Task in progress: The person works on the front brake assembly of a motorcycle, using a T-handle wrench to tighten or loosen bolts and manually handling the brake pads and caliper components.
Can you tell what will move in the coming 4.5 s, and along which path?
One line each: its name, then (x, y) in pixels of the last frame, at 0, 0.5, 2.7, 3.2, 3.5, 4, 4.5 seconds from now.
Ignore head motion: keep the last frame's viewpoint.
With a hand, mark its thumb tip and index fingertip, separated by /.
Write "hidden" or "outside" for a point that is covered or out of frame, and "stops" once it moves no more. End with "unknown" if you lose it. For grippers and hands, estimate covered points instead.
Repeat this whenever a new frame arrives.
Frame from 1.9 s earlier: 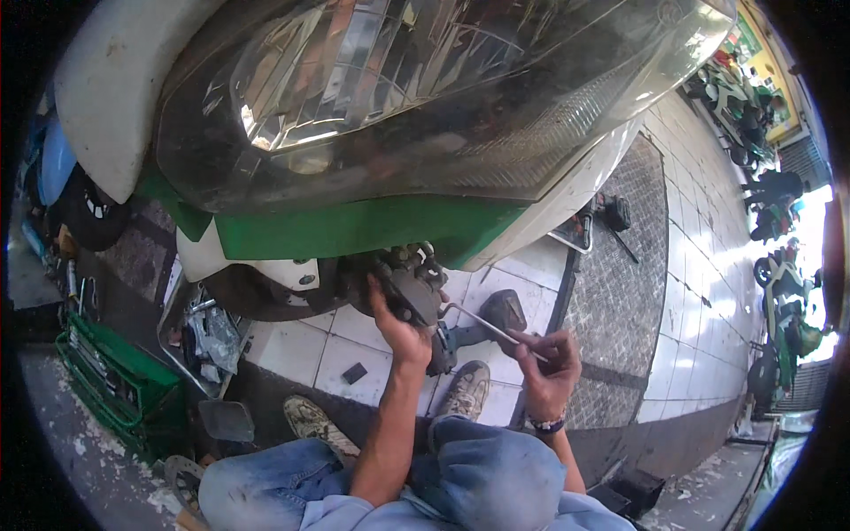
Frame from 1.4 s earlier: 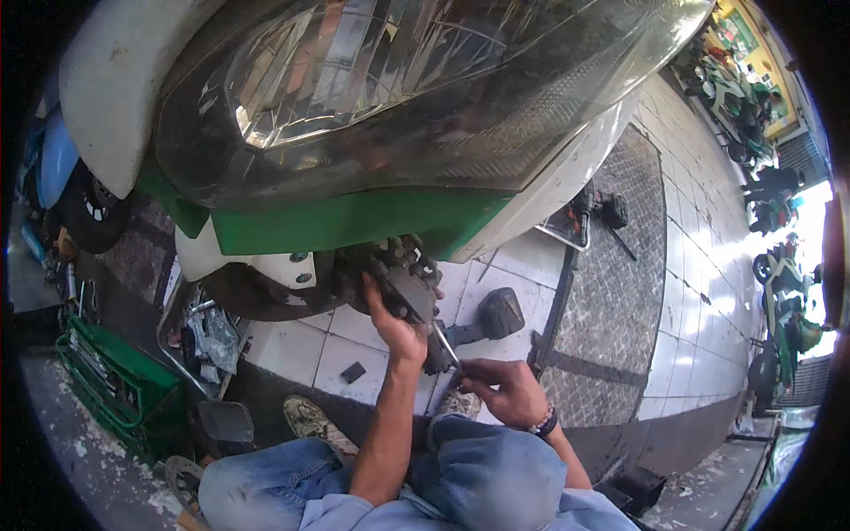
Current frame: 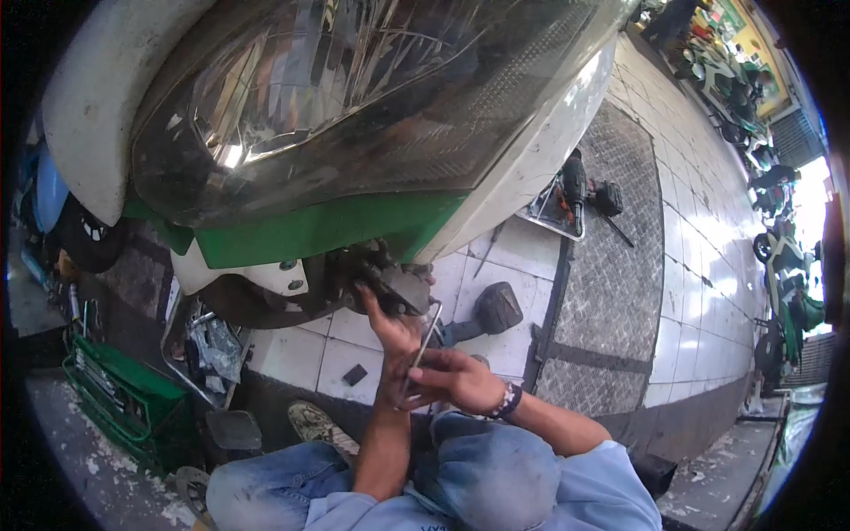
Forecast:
L-shaped silver hex key: (421, 349) hidden (435, 309) hidden hidden hidden hidden
left hand: (352, 286)/(385, 259) (349, 284)/(376, 254) (371, 314)/(387, 277) (374, 313)/(385, 281) (381, 315)/(389, 284) (394, 317)/(395, 287) (389, 318)/(377, 276)
right hand: (418, 374)/(403, 368) (459, 216)/(455, 217) (452, 295)/(458, 279) (428, 320)/(428, 305) (444, 321)/(432, 305) (457, 312)/(451, 308) (475, 277)/(476, 276)

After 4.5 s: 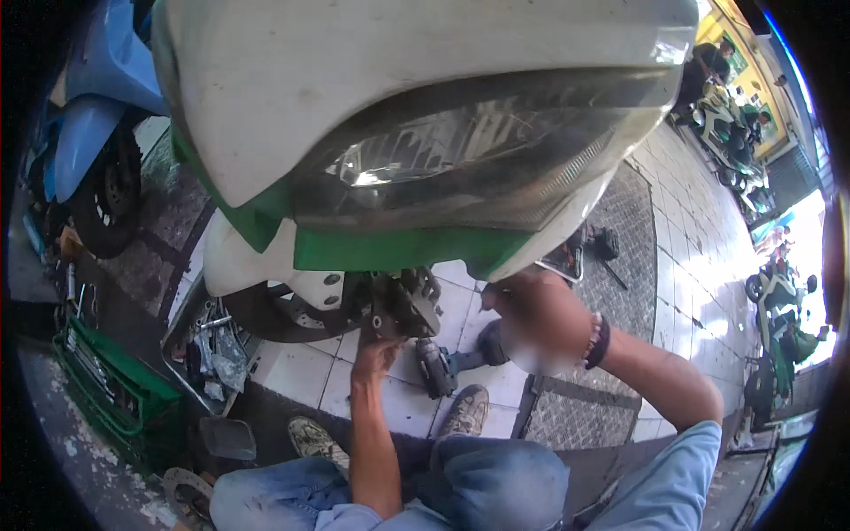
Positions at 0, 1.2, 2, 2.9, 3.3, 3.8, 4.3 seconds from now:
dark metal brake caliper: (405, 305) (421, 314) (425, 302) (429, 304) (429, 300) (415, 311) (408, 316)
L-shaped silver hex key: hidden (486, 390) (488, 377) (517, 377) (531, 376) (509, 388) (490, 398)
left hand: (402, 342)/(393, 303) (416, 346)/(418, 332) (426, 345)/(427, 328) (442, 346)/(435, 307) (446, 346)/(439, 305) (427, 352)/(418, 316) (414, 352)/(403, 313)
right hand: (496, 305)/(496, 305) (467, 347)/(466, 344) (464, 342)/(468, 347) (480, 341)/(481, 334) (477, 334)/(487, 337) (463, 341)/(462, 340) (463, 356)/(458, 319)

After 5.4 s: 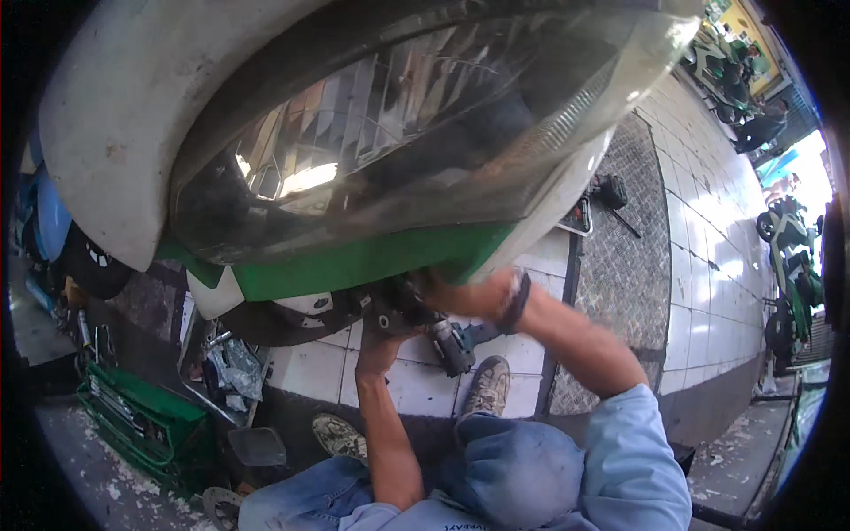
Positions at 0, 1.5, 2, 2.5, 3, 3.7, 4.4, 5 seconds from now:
dark metal brake caliper: (396, 303) (401, 302) (408, 298) (411, 295) (394, 293) (423, 293) (437, 267) (427, 271)
L-shaped silver hex key: hidden (494, 348) (523, 354) (520, 353) hidden hidden (476, 258) (476, 258)
left hand: (421, 332)/(401, 288) (414, 332)/(402, 295) (418, 332)/(408, 294) (428, 329)/(403, 282) (412, 324)/(398, 288) (370, 296)/(420, 261) (379, 280)/(414, 254) (369, 288)/(395, 257)
right hand: (421, 289)/(409, 263) (464, 317)/(465, 309) (463, 318)/(459, 309) (476, 315)/(469, 308) (537, 242)/(528, 232) (449, 279)/(441, 259) (474, 292)/(467, 289) (451, 303)/(447, 306)

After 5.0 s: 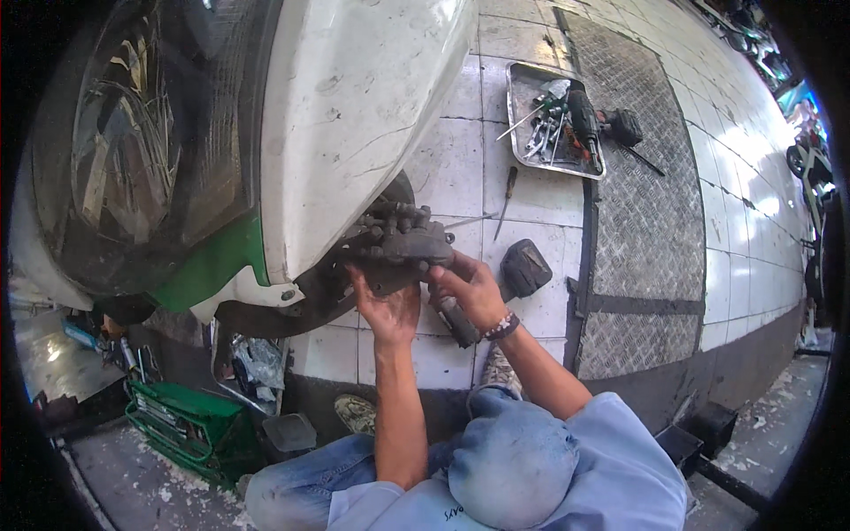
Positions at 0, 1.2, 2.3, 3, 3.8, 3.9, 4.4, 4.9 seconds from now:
dark metal brake caliper: (405, 244) (384, 266) (421, 259) (390, 271) (388, 276) (386, 274) (387, 272) (353, 278)
worn brake pad: hidden (453, 299) (378, 332) stops
left hand: (345, 272)/(369, 236) (327, 272)/(365, 237) (384, 255)/(406, 224) (342, 274)/(371, 233) (346, 291)/(362, 257) (351, 286)/(345, 261) (344, 282)/(346, 248) (334, 287)/(359, 245)
right hand: (436, 275)/(434, 278) (475, 299)/(473, 301) (466, 291)/(463, 267) (418, 298)/(404, 233) (414, 298)/(403, 233) (411, 297)/(400, 234) (412, 301)/(398, 234) (610, 172)/(613, 171)

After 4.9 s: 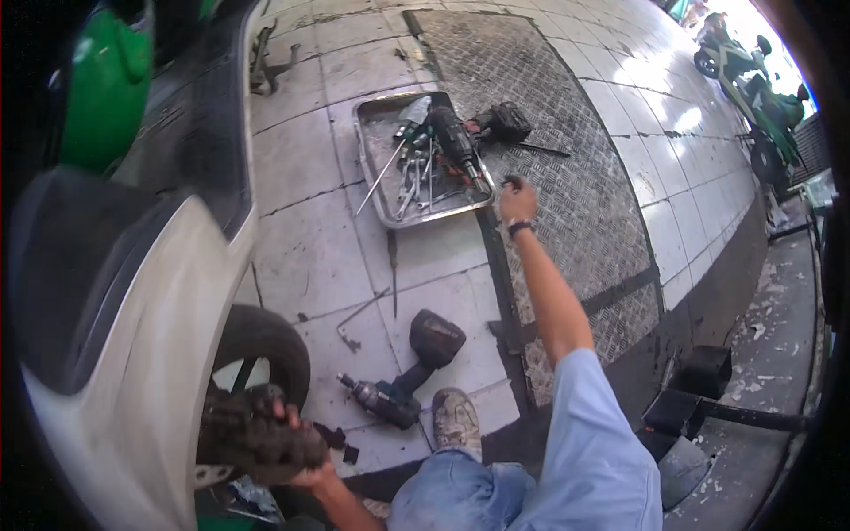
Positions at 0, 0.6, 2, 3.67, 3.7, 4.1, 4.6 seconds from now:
dark metal brake caliper: (263, 438) (273, 453) (296, 397) (272, 408) (273, 409) (282, 396) (283, 386)
T-handle wrench: (539, 149) (516, 165) (357, 430) (374, 411) (374, 412) (360, 419) (361, 405)
dark-handled screwdriver: (393, 265) (393, 265) (393, 265) (393, 265) (393, 265) (369, 355) (342, 475)
left hand: (251, 454)/(255, 405) (247, 444)/(259, 417) (245, 445)/(270, 359) (402, 309)/(387, 304) (402, 308)/(388, 303) (314, 397)/(312, 389) (350, 461)/(356, 455)
right hand: (502, 185)/(507, 180) (531, 179)/(540, 175) (383, 386)/(373, 391) (373, 381)/(339, 390) (373, 382)/(340, 390) (374, 366)/(342, 375) (378, 351)/(345, 361)

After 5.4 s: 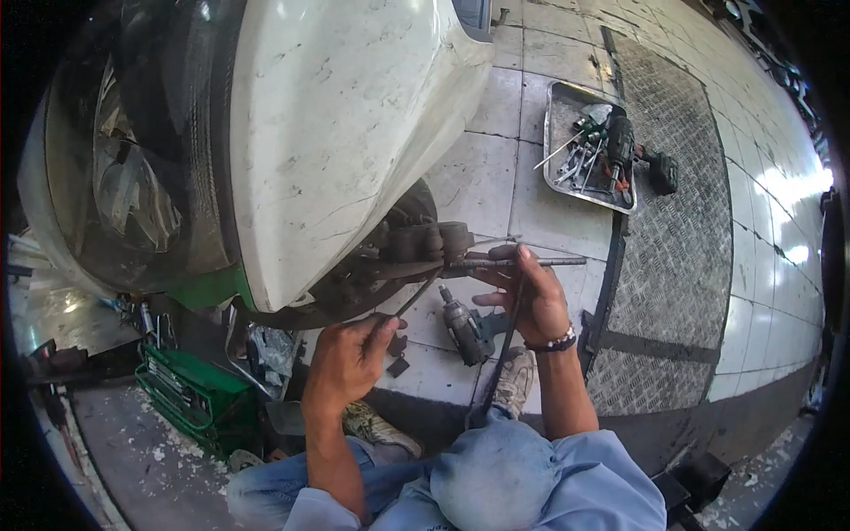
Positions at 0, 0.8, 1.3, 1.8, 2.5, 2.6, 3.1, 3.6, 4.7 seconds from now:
dark metal brake caliper: (425, 247) (425, 243) (424, 241) (423, 244) (422, 244) (423, 243) (423, 218) (427, 222) (426, 232)
T-handle wrench: (521, 264) (525, 258) (524, 270) (519, 278) (513, 285) (514, 284) (529, 233) (527, 235) (517, 248)
dark-handled screwdriver: (405, 307) (404, 303) (414, 303) (418, 304) (422, 305) (423, 305) (370, 301) (380, 288) (395, 271)
left hand: (394, 321)/(391, 327) (398, 316)/(391, 316) (412, 312)/(410, 318) (414, 311)/(412, 342) (418, 313)/(420, 345) (419, 310)/(423, 343) (377, 305)/(379, 331) (383, 294)/(390, 319) (401, 280)/(405, 268)
right hand: (528, 245)/(492, 251) (531, 238)/(494, 247) (533, 249)/(496, 254) (532, 262)/(497, 262) (528, 271)/(494, 265) (528, 268)/(494, 262) (540, 211)/(504, 218) (540, 214)/(505, 221) (512, 228)/(488, 239)

